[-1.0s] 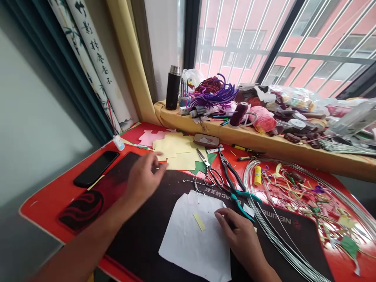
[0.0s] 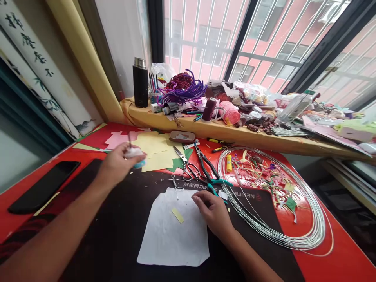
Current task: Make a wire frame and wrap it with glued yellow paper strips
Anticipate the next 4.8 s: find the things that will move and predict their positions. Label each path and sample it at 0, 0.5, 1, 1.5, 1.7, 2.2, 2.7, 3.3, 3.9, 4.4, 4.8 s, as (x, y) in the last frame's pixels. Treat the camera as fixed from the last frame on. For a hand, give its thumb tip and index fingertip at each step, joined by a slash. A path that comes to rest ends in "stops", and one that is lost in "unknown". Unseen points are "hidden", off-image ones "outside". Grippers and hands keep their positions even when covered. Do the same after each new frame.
small white glue bottle: (123, 166) (181, 187) (183, 187) (175, 181) (174, 180) (174, 181) (177, 183) (176, 181) (173, 177) (174, 180) (175, 181)
thin red-handled brush: (125, 146) (222, 183) (242, 189) (236, 190) (234, 189) (234, 188) (235, 187) (234, 185) stops
right hand: (194, 197)/(193, 202) (199, 187)/(195, 179) (223, 181)/(212, 188) (224, 180)/(211, 188) (223, 180)/(211, 188) (227, 179)/(214, 185) (228, 177)/(216, 183) (232, 176)/(219, 182) (230, 177)/(217, 182) stops

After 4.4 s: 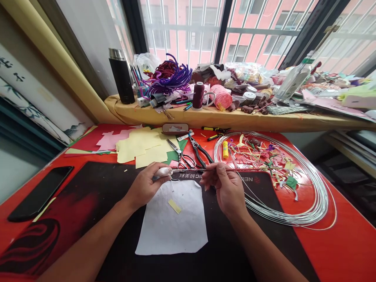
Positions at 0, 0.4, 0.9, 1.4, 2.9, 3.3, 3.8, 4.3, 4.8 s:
small white glue bottle: (163, 172) (165, 173) (164, 173) (181, 144) (208, 138) stops
short yellow paper strip: (175, 207) (175, 207) (175, 207) (175, 207) (174, 207) (174, 199) (174, 202) stops
small twisted wire frame: (172, 183) (172, 183) (172, 183) (172, 183) (172, 183) (172, 183) (166, 176) (163, 174) (163, 172)
left hand: (169, 175)/(169, 170) (169, 175)/(170, 171) (166, 173)/(170, 171) (187, 147)/(184, 142) (170, 206)/(173, 203) (173, 199)/(168, 200) (164, 173)/(165, 171) (161, 170)/(160, 174) (159, 165)/(159, 170)
right hand: (218, 162)/(206, 169) (217, 162)/(206, 168) (215, 162)/(205, 170) (227, 158)/(215, 166) (222, 161)/(212, 172) (215, 163)/(207, 174) (215, 163)/(208, 173) (213, 163)/(206, 174) (212, 163)/(204, 175)

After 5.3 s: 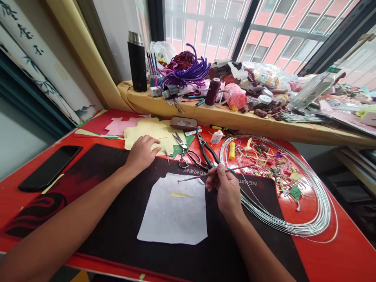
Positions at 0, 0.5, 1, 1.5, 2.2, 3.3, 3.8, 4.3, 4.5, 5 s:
thin red-handled brush: (219, 172) (218, 173) (218, 172) (211, 173) (217, 174) (217, 175) (217, 174) (218, 176) (214, 176) (213, 176)
short yellow paper strip: (178, 195) (179, 195) (174, 185) stops
left hand: (161, 148)/(161, 148) (178, 197)/(175, 194) (172, 185)/(171, 185) (170, 184)/(169, 184) (169, 184)/(168, 186) stops
right hand: (219, 163)/(210, 174) (222, 163)/(212, 174) (220, 162)/(211, 174) (208, 165)/(201, 175) (210, 167)/(205, 177) (210, 168)/(205, 178) (212, 167)/(206, 177) (208, 169)/(203, 179) stops

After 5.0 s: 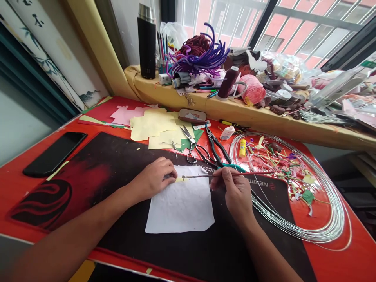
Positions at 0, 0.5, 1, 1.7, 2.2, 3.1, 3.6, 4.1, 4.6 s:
short yellow paper strip: (182, 179) (192, 172) (188, 182) (185, 186) (179, 177) stops
left hand: (175, 178)/(175, 180) (175, 176)/(176, 176) (184, 169)/(187, 168) (188, 181)/(194, 181) (179, 172)/(184, 167) (174, 172)/(181, 164) stops
right hand: (222, 168)/(213, 176) (229, 166)/(219, 173) (230, 168)/(219, 179) (228, 171)/(217, 182) (235, 166)/(224, 176) (214, 170)/(205, 179) (215, 171)/(206, 180) (218, 170)/(209, 181) (221, 169)/(211, 181)

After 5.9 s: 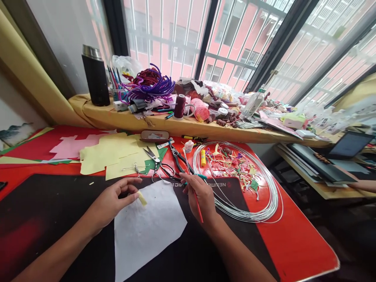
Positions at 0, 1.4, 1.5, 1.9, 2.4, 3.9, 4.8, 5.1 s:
thin red-handled brush: (194, 196) (202, 157) (204, 150) (215, 126) (212, 125) (200, 113) (198, 124) (199, 121)
right hand: (189, 182)/(177, 175) (197, 152)/(192, 149) (198, 147)/(194, 146) (207, 123)/(202, 133) (206, 122)/(202, 133) (195, 110)/(197, 122) (197, 119)/(197, 129) (195, 118)/(195, 129)

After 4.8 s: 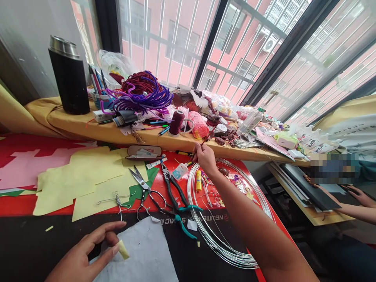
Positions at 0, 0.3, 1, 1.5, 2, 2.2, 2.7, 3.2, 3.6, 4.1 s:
thin red-handled brush: (198, 150) (200, 149) (197, 152) (192, 152) (189, 154) stops
short yellow paper strip: (123, 250) (124, 250) (123, 251) (124, 246) (118, 239) (115, 240) (117, 246) (119, 253) (119, 254) (125, 250)
left hand: (119, 242)/(124, 224) (122, 241)/(125, 224) (123, 242)/(126, 225) (120, 241)/(125, 222) (113, 234)/(117, 217) (109, 237)/(114, 219) (110, 243)/(115, 226) (114, 248)/(120, 228) (116, 249)/(122, 228) (118, 249)/(125, 227)
right hand: (196, 141)/(195, 152) (194, 143)/(193, 154) (188, 150)/(188, 158) (187, 157)/(188, 157) (162, 208)/(161, 211) (140, 242)/(140, 239) (126, 257)/(123, 252) (130, 256)/(127, 259) (131, 257)/(128, 263) (138, 250)/(133, 256)

